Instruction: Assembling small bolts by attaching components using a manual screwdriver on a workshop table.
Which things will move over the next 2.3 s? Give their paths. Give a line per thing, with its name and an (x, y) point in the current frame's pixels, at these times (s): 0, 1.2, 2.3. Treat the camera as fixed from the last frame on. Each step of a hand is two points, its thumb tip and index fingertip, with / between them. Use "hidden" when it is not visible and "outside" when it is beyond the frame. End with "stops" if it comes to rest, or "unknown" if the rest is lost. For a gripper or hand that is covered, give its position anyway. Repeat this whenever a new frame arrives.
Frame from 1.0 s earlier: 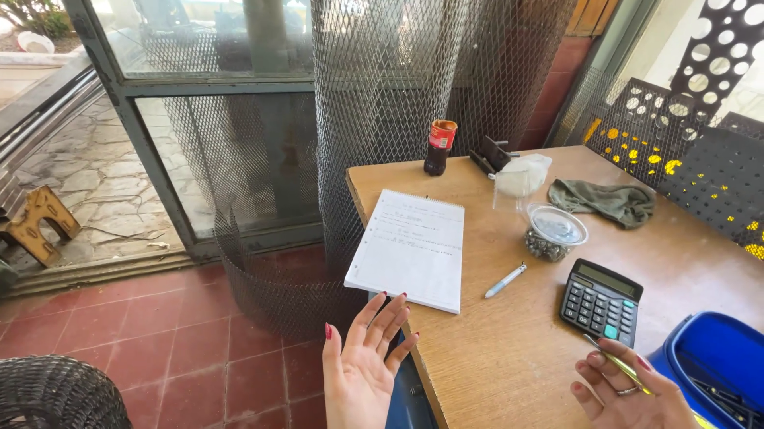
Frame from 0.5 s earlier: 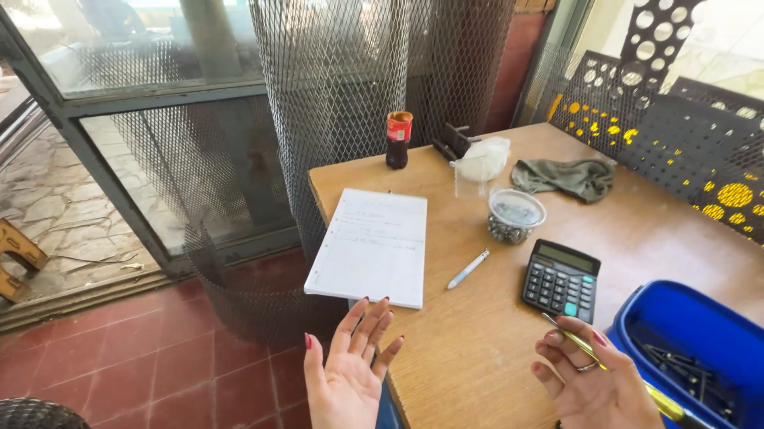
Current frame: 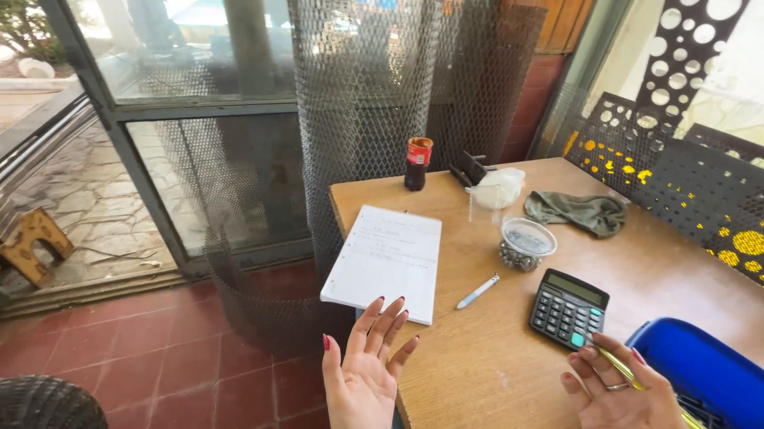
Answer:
yellow screwdriver: (666, 403) (632, 392) outside
left hand: (327, 337)/(382, 300) (288, 340)/(345, 299) outside
right hand: (630, 352)/(597, 338) (634, 366)/(611, 363) outside

